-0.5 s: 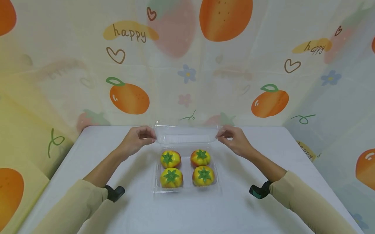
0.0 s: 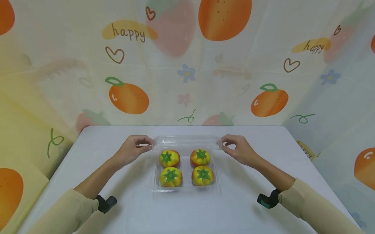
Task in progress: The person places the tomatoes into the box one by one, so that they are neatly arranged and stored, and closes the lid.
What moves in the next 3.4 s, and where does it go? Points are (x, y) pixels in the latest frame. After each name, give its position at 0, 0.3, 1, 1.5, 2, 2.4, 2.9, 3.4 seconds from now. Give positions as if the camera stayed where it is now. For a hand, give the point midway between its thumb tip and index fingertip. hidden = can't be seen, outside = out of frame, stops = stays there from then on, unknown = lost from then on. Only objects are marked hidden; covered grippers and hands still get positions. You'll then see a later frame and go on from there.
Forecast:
clear plastic clamshell box lid: (186, 142) (187, 150) (186, 161) (186, 166) stops
left hand: (150, 146) (149, 151) (150, 165) (151, 171) stops
right hand: (215, 146) (217, 151) (216, 166) (214, 170) stops

